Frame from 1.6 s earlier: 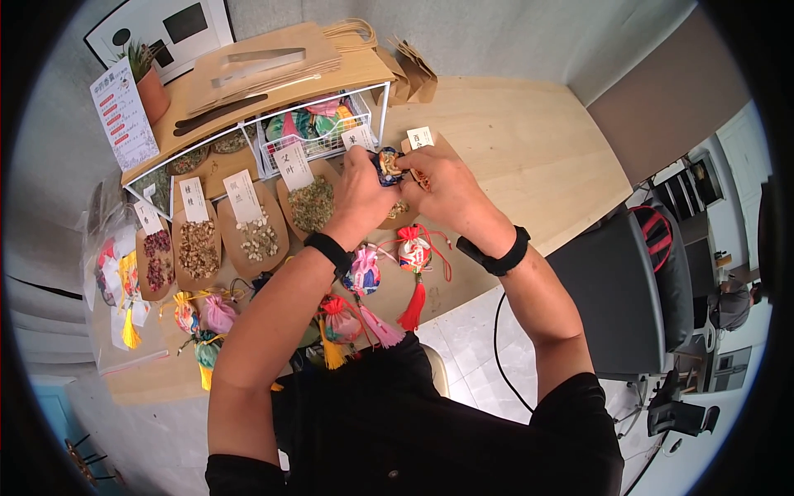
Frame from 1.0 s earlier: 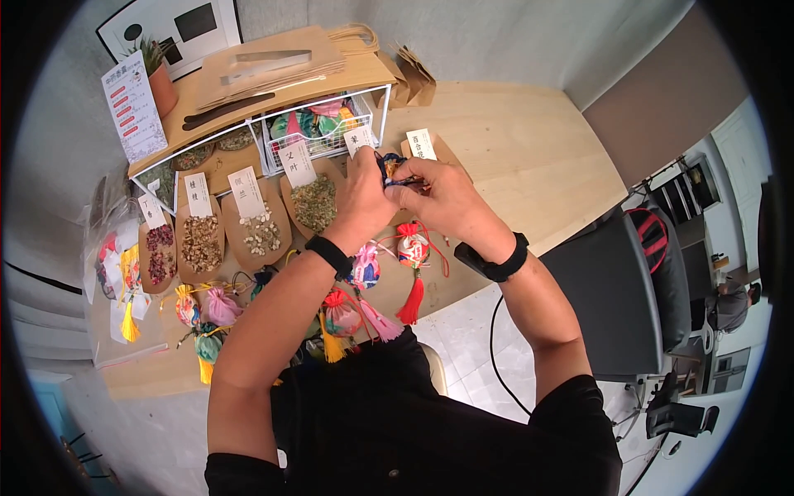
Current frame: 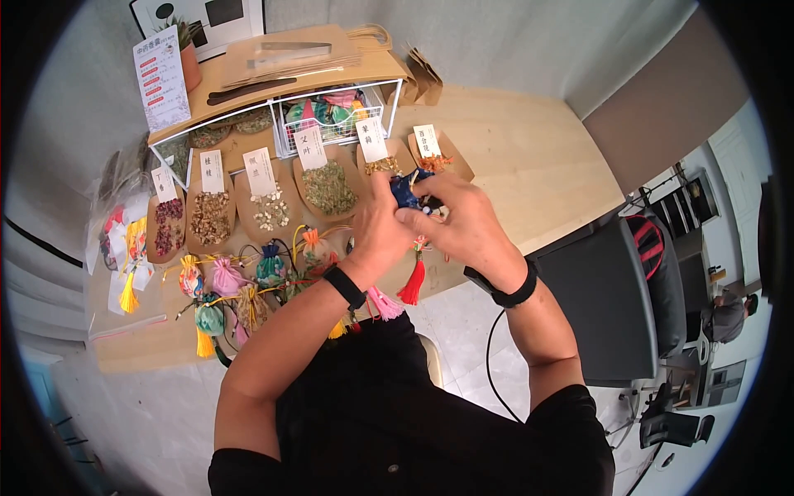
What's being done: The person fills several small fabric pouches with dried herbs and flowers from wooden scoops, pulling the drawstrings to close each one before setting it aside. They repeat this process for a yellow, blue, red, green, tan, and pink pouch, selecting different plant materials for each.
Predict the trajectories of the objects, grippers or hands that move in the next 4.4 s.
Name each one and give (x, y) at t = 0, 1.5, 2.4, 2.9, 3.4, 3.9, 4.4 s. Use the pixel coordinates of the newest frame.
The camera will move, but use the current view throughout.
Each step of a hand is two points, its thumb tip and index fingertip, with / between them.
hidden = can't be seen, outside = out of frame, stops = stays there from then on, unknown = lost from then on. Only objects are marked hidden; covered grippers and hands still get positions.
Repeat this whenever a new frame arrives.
dark blue drawstring pouch: (411, 191) (413, 247) (419, 289) (425, 323) (410, 289) (398, 262) (374, 264)
left hand: (422, 212)/(391, 178) (396, 257)/(394, 241) (367, 324)/(360, 326) (365, 357)/(360, 364) (374, 298)/(358, 303) (361, 269)/(346, 274) (338, 271)/(322, 264)
right hand: (406, 219)/(416, 195) (437, 250)/(431, 247) (467, 280)/(466, 277) (476, 310)/(473, 313) (443, 268)/(441, 276) (426, 242)/(422, 245) (440, 255)/(443, 240)

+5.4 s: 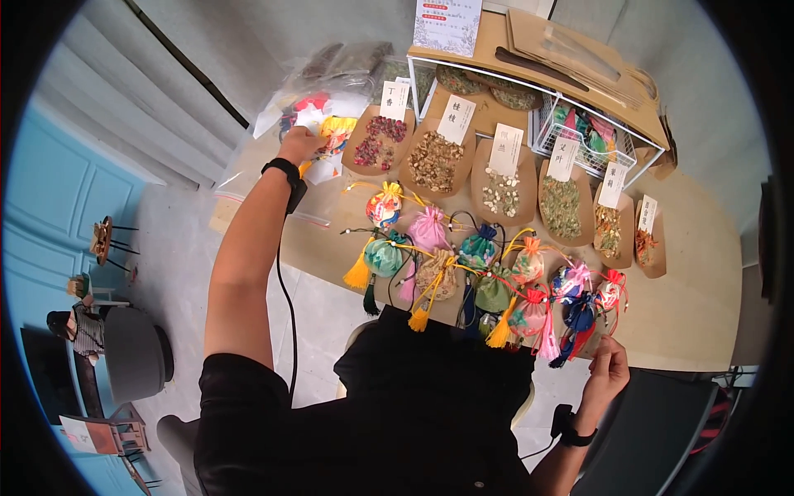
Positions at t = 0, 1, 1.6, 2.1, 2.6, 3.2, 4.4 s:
yellow patterned drawstring pouch: (330, 136) (352, 187) (615, 336) (650, 345) (652, 333) (666, 318) (643, 239)
left hand: (329, 139)/(312, 145) (314, 174)/(316, 179) (603, 308)/(604, 304) (620, 358)/(666, 312) (627, 345)/(655, 306) (642, 330)/(665, 291) (632, 252)/(637, 219)
right hand: (605, 342)/(601, 339) (580, 322)/(587, 306) (617, 335)/(620, 334) (654, 333)/(654, 333) (660, 330)/(658, 321) (680, 319)/(676, 310) (643, 256)/(641, 236)

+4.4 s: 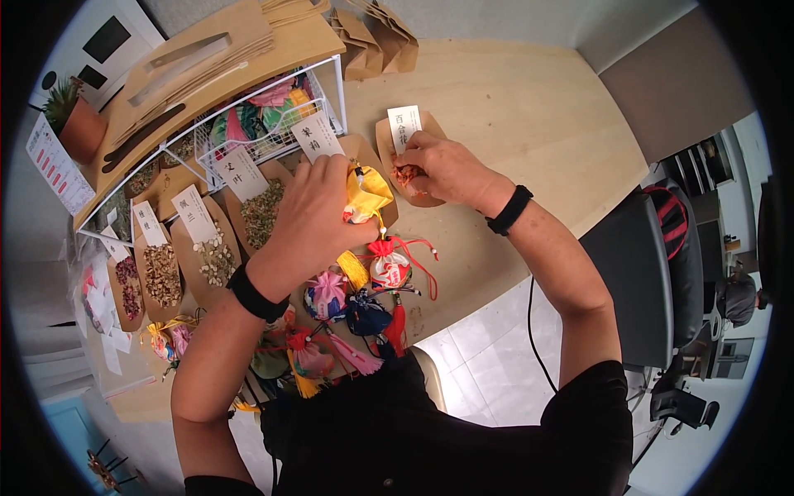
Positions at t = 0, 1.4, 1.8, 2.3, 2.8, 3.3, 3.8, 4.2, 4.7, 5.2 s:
yellow patterned drawstring pouch: (365, 198) (419, 171) (419, 160) (405, 154) (401, 156) (399, 161) (400, 168) (400, 172) (397, 179) (413, 177)
bunch of dried orange petals: (406, 172) (429, 155) (423, 147) (411, 148) (408, 149) (406, 155) (404, 160) (406, 165) hidden hidden
left hand: (364, 222)/(344, 177) (416, 193)/(403, 150) (419, 187)/(398, 140) (410, 183)/(385, 137) (404, 183)/(382, 138) (397, 189)/(378, 141) (399, 196)/(378, 148) (398, 200)/(381, 150) (392, 205)/(376, 157) (407, 205)/(391, 160)
right hand: (419, 183)/(400, 163) (439, 167)/(423, 155) (454, 141)/(437, 131) (439, 159)/(435, 151) (428, 171)/(423, 163) (426, 194)/(417, 163) (426, 180)/(420, 173) (435, 194)/(420, 176) (426, 190)/(418, 185) (441, 162)/(437, 155)

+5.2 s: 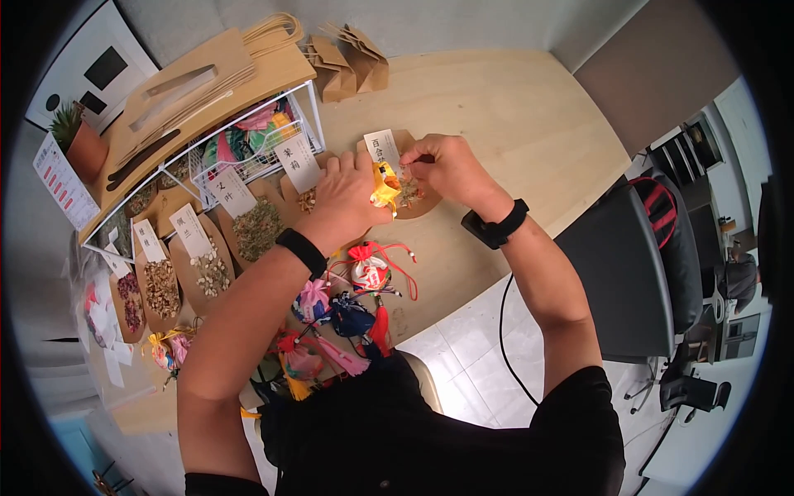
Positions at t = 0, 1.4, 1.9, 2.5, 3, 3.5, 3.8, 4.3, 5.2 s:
yellow patterned drawstring pouch: (385, 186) (343, 173) (329, 209) (394, 224) (400, 222) (398, 222) (398, 221) (396, 210) (374, 320)
bunch of dried orange petals: hidden (341, 170) (329, 208) hidden hidden hidden hidden hidden (368, 315)
left hand: (381, 212)/(364, 171) (369, 199)/(323, 154) (350, 239)/(309, 188) (394, 256)/(380, 207) (400, 253)/(384, 206) (399, 252)/(382, 206) (399, 252)/(381, 207) (398, 240)/(377, 191) (338, 337)/(324, 302)
right hand: (410, 170)/(406, 163) (409, 166)/(413, 152) (396, 175)/(403, 169) (397, 178)/(392, 171) (400, 172)/(395, 162) (401, 165)/(391, 151) (400, 160)/(386, 144) (410, 154)/(406, 143) (417, 333)/(416, 316)

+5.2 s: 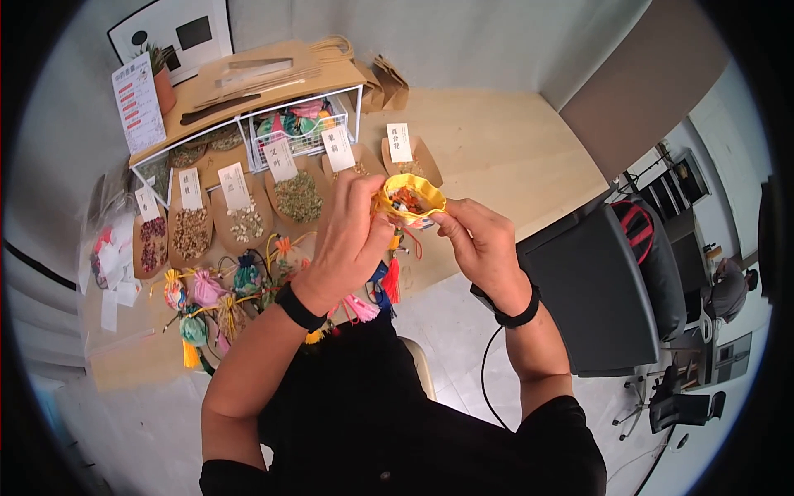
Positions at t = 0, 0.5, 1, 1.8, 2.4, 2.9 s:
yellow patterned drawstring pouch: (411, 203) (407, 325) (383, 386) (369, 378) (431, 311) (423, 262)
bunch of dried orange petals: (407, 200) (406, 325) hidden hidden hidden hidden
left hand: (383, 217)/(382, 184) (362, 341)/(352, 340) (323, 397)/(313, 409) (297, 399)/(290, 409) (382, 327)/(369, 328) (384, 267)/(367, 271)
right hand: (437, 219)/(437, 206) (436, 327)/(436, 316) (431, 367)/(428, 370) (427, 359)/(428, 359) (477, 300)/(474, 307) (452, 238)/(453, 249)

